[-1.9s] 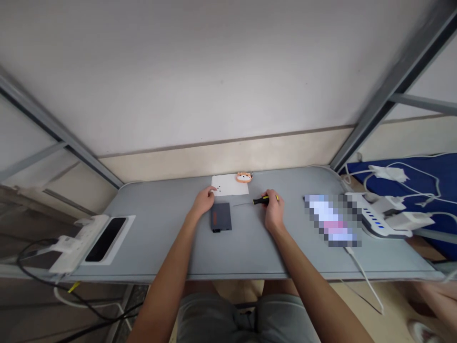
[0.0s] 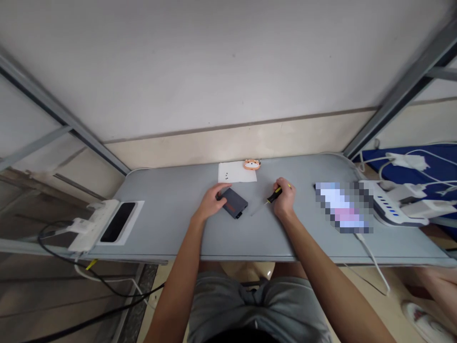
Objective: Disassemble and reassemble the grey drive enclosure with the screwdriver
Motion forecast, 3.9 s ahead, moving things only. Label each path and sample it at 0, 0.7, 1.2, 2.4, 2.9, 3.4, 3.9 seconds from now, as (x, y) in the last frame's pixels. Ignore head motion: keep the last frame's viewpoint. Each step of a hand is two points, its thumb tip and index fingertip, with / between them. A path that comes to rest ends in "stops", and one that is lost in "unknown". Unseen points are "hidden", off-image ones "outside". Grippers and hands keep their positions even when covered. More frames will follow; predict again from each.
black and yellow screwdriver: (272, 197) (272, 195) (275, 194) (272, 193) (248, 207) (260, 199) (267, 194)
grey drive enclosure lid: (233, 202) (236, 201) (237, 199) (237, 198) (239, 199) (242, 190) (253, 196)
left hand: (223, 200)/(233, 186) (236, 215)/(237, 193) (237, 213)/(236, 191) (239, 212)/(237, 190) (242, 217)/(239, 192) (236, 208)/(237, 187) (231, 208)/(237, 190)
right hand: (278, 178)/(278, 190) (280, 178)/(279, 191) (286, 178)/(282, 189) (288, 177)/(281, 190) (253, 198)/(248, 207) (274, 187)/(265, 196) (276, 182)/(268, 193)

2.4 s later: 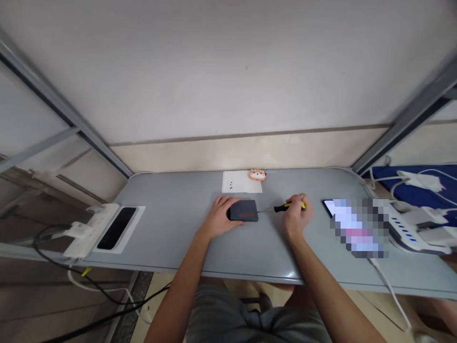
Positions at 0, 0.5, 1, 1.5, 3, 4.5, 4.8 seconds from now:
black and yellow screwdriver: (281, 208) (255, 221) (267, 213) (275, 208) (260, 185) (263, 188) (263, 189)
grey drive enclosure lid: (243, 211) (248, 212) (252, 203) (263, 211) stops
left hand: (244, 224)/(242, 201) (246, 229)/(245, 202) (241, 220)/(242, 197) (235, 219)/(243, 200) (246, 218)/(250, 212) stops
right hand: (299, 192)/(290, 204) (260, 212)/(255, 220) (283, 202)/(272, 210) (285, 197)/(276, 207) (254, 177)/(257, 179) (275, 173)/(266, 179) (269, 176)/(268, 181)

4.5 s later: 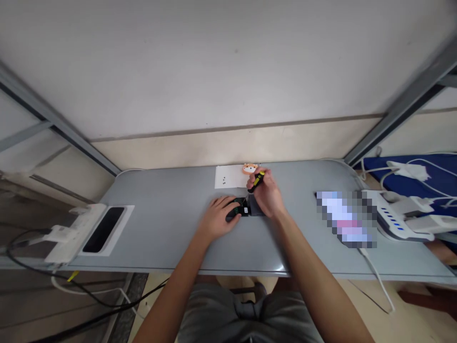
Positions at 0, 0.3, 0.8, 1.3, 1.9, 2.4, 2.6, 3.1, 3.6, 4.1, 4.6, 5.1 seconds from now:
right hand: (267, 168)/(258, 175) (261, 171)/(260, 176) (264, 171)/(256, 173) (263, 171)/(252, 173) (259, 165)/(255, 174) (260, 161)/(250, 167) (259, 161)/(250, 170) (241, 179)/(243, 181) (256, 169)/(253, 177) (262, 165)/(255, 174) (263, 162)/(253, 173) (265, 161)/(256, 171)

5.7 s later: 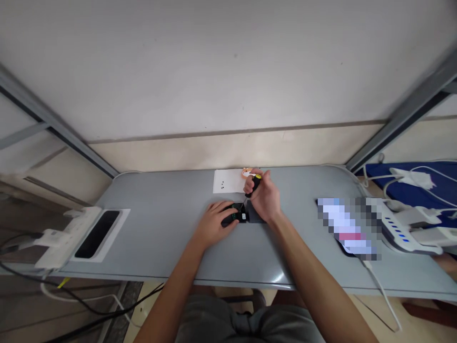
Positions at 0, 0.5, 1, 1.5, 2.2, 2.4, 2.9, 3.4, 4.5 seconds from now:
right hand: (264, 169)/(255, 178) (261, 171)/(250, 177) (262, 170)/(252, 178) (259, 173)/(252, 179) (255, 173)/(252, 178) (260, 172)/(252, 177) (263, 170)/(251, 179) (260, 171)/(248, 182) (259, 172)/(247, 182)

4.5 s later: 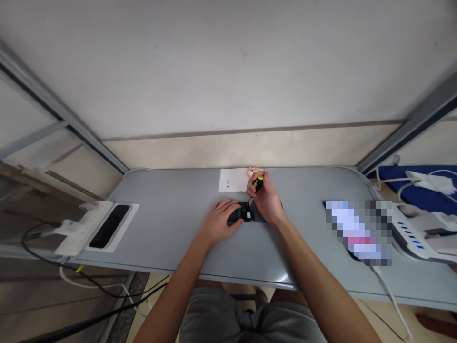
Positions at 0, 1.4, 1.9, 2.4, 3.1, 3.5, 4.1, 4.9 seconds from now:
black and yellow screwdriver: (257, 185) (256, 186) (255, 187) (255, 186) (256, 187) (254, 187) (261, 184) (280, 179)
left hand: (240, 219)/(244, 209) (240, 219)/(243, 209) (241, 220)/(243, 209) (241, 219)/(243, 208) (242, 219)/(244, 209) (242, 219)/(244, 209) (235, 213)/(238, 214) (248, 184)/(247, 185)
right hand: (266, 170)/(253, 181) (266, 172)/(253, 182) (266, 171)/(253, 182) (264, 172)/(251, 183) (264, 170)/(252, 182) (265, 170)/(253, 182) (270, 166)/(263, 178) (288, 167)/(284, 173)

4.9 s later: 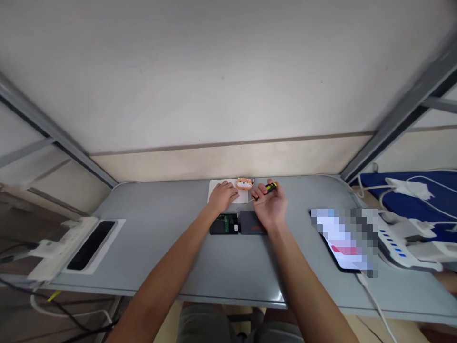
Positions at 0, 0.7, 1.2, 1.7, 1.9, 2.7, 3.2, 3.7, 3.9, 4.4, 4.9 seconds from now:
black and yellow screwdriver: (266, 191) (220, 200) (227, 200) (227, 200) (221, 200) (222, 197) (220, 201) (224, 199) (223, 196) (223, 197) (225, 200)
left hand: (238, 195)/(237, 197) (217, 210)/(216, 220) stops
right hand: (272, 179)/(269, 185) (225, 184)/(224, 197) (231, 182)/(229, 195) (232, 182)/(228, 195) (225, 184)/(225, 189) (229, 180)/(229, 188) (223, 182)/(225, 188) (228, 181)/(229, 187) stops

